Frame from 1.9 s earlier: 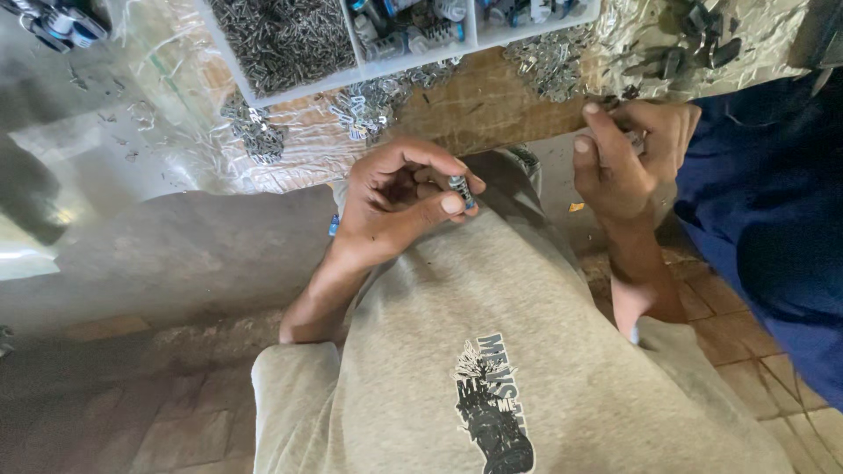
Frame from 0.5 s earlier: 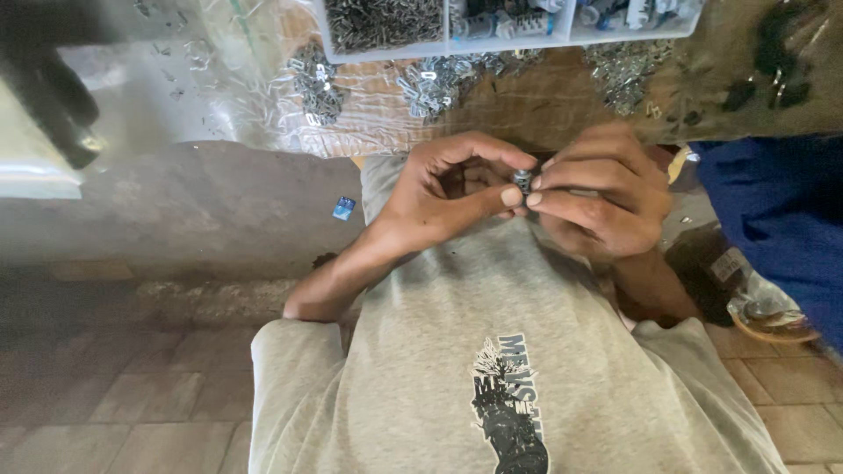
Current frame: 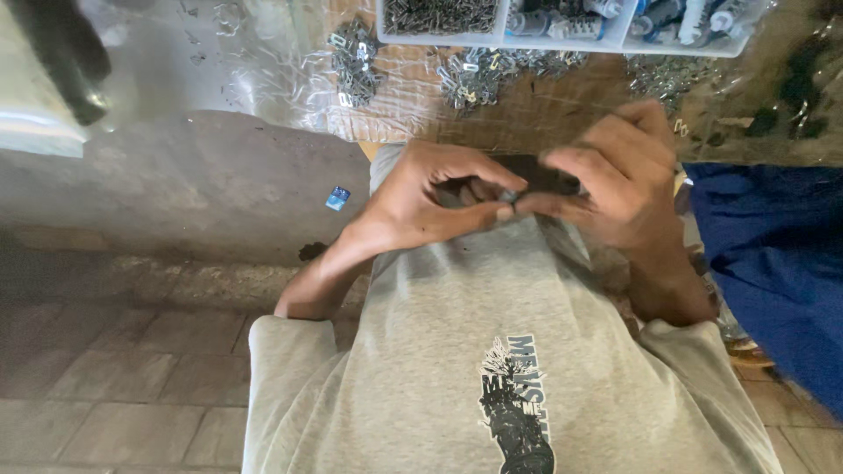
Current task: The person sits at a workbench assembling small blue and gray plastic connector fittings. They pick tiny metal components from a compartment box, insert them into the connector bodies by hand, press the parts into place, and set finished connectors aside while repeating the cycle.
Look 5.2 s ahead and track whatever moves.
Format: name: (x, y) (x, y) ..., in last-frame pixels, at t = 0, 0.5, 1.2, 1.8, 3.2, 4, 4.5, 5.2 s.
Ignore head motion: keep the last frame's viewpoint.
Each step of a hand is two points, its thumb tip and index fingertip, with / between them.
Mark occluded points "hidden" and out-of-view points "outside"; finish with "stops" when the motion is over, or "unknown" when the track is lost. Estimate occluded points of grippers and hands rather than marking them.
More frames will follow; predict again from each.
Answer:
gray cylindrical connector with blue cap: (508, 201) (441, 156) (477, 171) (452, 170) (458, 163) (488, 176) (507, 202) (302, 142)
left hand: (502, 211)/(515, 184) (438, 167)/(436, 135) (467, 179)/(476, 150) (450, 179)/(455, 157) (454, 173)/(461, 143) (478, 178)/(488, 155) (507, 214)/(515, 193) (300, 142)/(282, 127)
right hand: (516, 207)/(542, 163) (515, 160)/(533, 128) (491, 178)/(493, 173) (486, 167)/(505, 107) (501, 167)/(501, 163) (491, 171)/(509, 195) (511, 225)/(529, 219) (410, 156)/(404, 105)

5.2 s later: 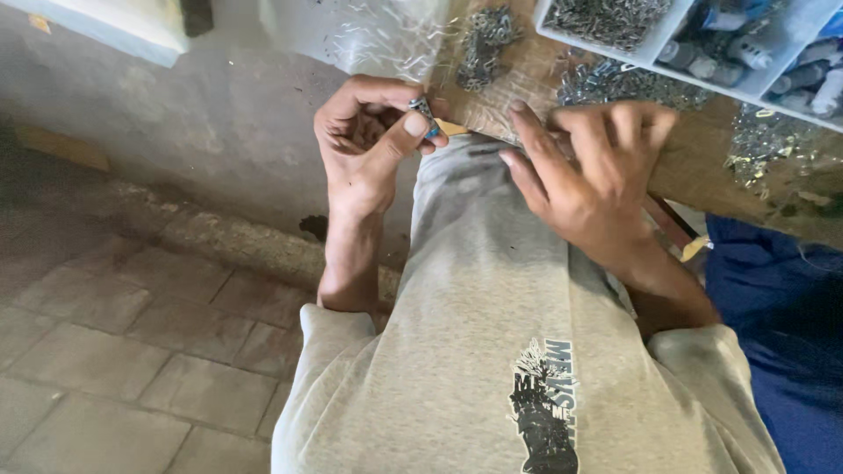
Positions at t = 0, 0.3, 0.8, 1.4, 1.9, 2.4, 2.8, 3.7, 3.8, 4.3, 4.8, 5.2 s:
gray cylindrical connector with blue cap: (425, 117) (441, 125) (499, 164) (462, 140) (497, 154) (532, 166) (596, 265) (641, 207) (634, 198) (655, 223) hidden hidden
left hand: (423, 117)/(413, 98) (434, 127)/(434, 102) (489, 167)/(500, 139) (454, 138)/(457, 113) (487, 158)/(497, 127) (527, 172)/(534, 145) (588, 269)/(606, 252) (627, 226)/(646, 195) (625, 216)/(641, 184) (596, 216)/(604, 170) (659, 122)/(671, 96) outside/(703, 19)
right hand: (509, 157)/(525, 109) (502, 146)/(522, 109) (504, 172)/(516, 171) (493, 137)/(518, 82) (528, 140)/(534, 133) (536, 173)/(557, 193) (600, 277)/(644, 256) (687, 217)/(680, 194) (678, 189)/(665, 173) (793, 275)/(681, 213) outside (842, 257)/outside

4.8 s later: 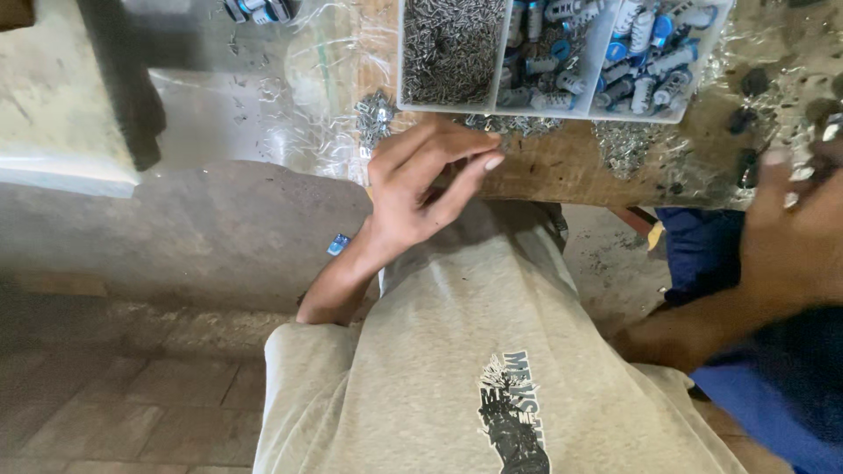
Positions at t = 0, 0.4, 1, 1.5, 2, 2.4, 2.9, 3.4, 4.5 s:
gray cylindrical connector with blue cap: hidden hidden (374, 45) (364, 79) (426, 82) (432, 86) (433, 100) (439, 106) (438, 105)
left hand: (497, 153)/(492, 135) (509, 59)/(513, 72) (379, 60)/(359, 45) (357, 89)/(350, 71) (416, 92)/(408, 58) (427, 95)/(422, 63) (431, 109)/(430, 75) (432, 109)/(430, 77) (431, 123)/(427, 96)
right hand: (760, 172)/(806, 174) (727, 211)/(760, 185) (461, 168)/(484, 89) (477, 51)/(464, 13) (446, 70)/(461, 65) (440, 76)/(457, 74) (445, 95)/(467, 88) (442, 101)/(462, 98) (464, 114)/(478, 109)

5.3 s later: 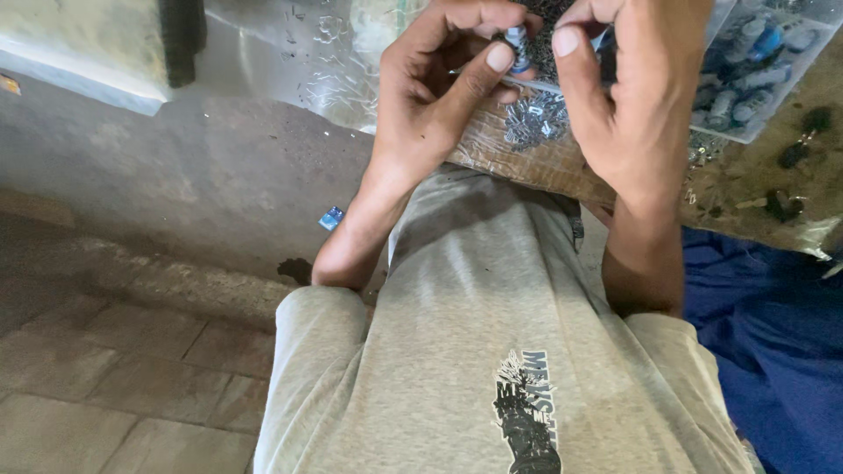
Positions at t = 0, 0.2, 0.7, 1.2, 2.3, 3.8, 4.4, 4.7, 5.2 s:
gray cylindrical connector with blue cap: (516, 47) (530, 53) (537, 56) (531, 63) (557, 54) (583, 222) (586, 213) (572, 251) (550, 193)
left hand: (498, 58)/(506, 22) (514, 61)/(518, 28) (528, 70)/(529, 42) (520, 67)/(521, 39) (520, 54)/(537, 23) (573, 229)/(586, 206) (578, 219)/(592, 195) (565, 255)/(578, 235) (545, 197)/(554, 172)
right hand: (582, 43)/(582, 35) (577, 49)/(571, 56) (571, 59)/(578, 63) (558, 53)/(568, 61) outside/(839, 156) (661, 198)/(683, 203) (591, 221)/(611, 218) (573, 258)/(612, 237) (573, 220)/(602, 197)

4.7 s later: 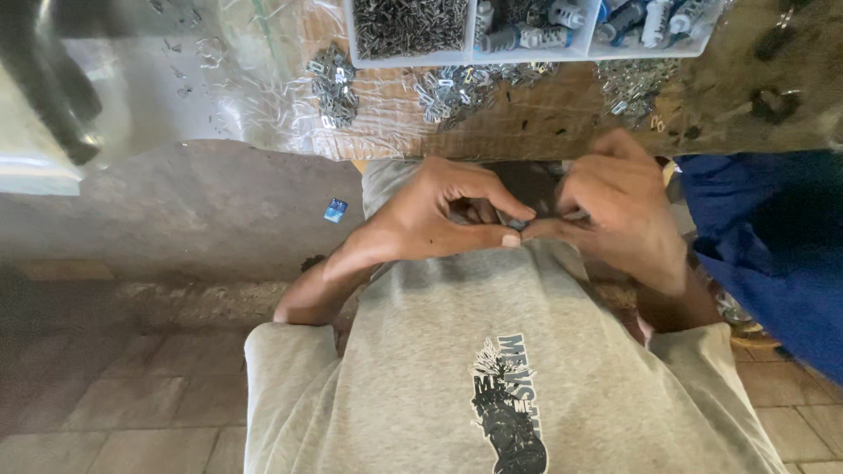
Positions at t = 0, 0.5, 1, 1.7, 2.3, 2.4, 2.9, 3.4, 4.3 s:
gray cylindrical connector with blue cap: (516, 226) (473, 176) (454, 170) (455, 173) (467, 183) (468, 184) (478, 186) (463, 174) (331, 180)
left hand: (510, 233)/(520, 208) (469, 181)/(471, 151) (450, 175)/(449, 147) (449, 178)/(453, 147) (460, 184)/(464, 154) (461, 186)/(465, 156) (467, 189)/(478, 159) (453, 185)/(460, 154) (323, 183)/(319, 158)
right hand: (525, 230)/(562, 197) (521, 186)/(551, 150) (492, 164)/(509, 122) (470, 177)/(479, 174) (469, 181)/(499, 190) (472, 180)/(505, 191) (485, 173)/(499, 170) (467, 178)/(495, 193) (362, 156)/(364, 147)

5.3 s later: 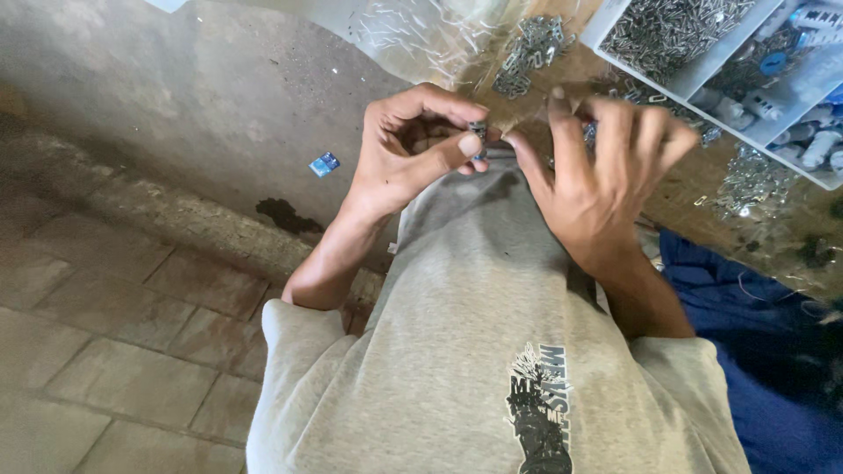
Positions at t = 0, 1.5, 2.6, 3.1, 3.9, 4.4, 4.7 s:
gray cylindrical connector with blue cap: (478, 141) (522, 216) (523, 174) (499, 185) (562, 182) (607, 205) (627, 205)
left hand: (470, 143)/(477, 115) (508, 216)/(527, 195) (515, 172)/(532, 148) (494, 190)/(505, 172) (551, 181)/(568, 156) (605, 214)/(620, 192) (618, 213)/(641, 173)
right hand: (515, 139)/(554, 96) (516, 218)/(551, 192) (546, 171)/(545, 185) (504, 185)/(552, 130) (581, 201)/(599, 205) (634, 238)/(647, 242) (832, 270)/outside

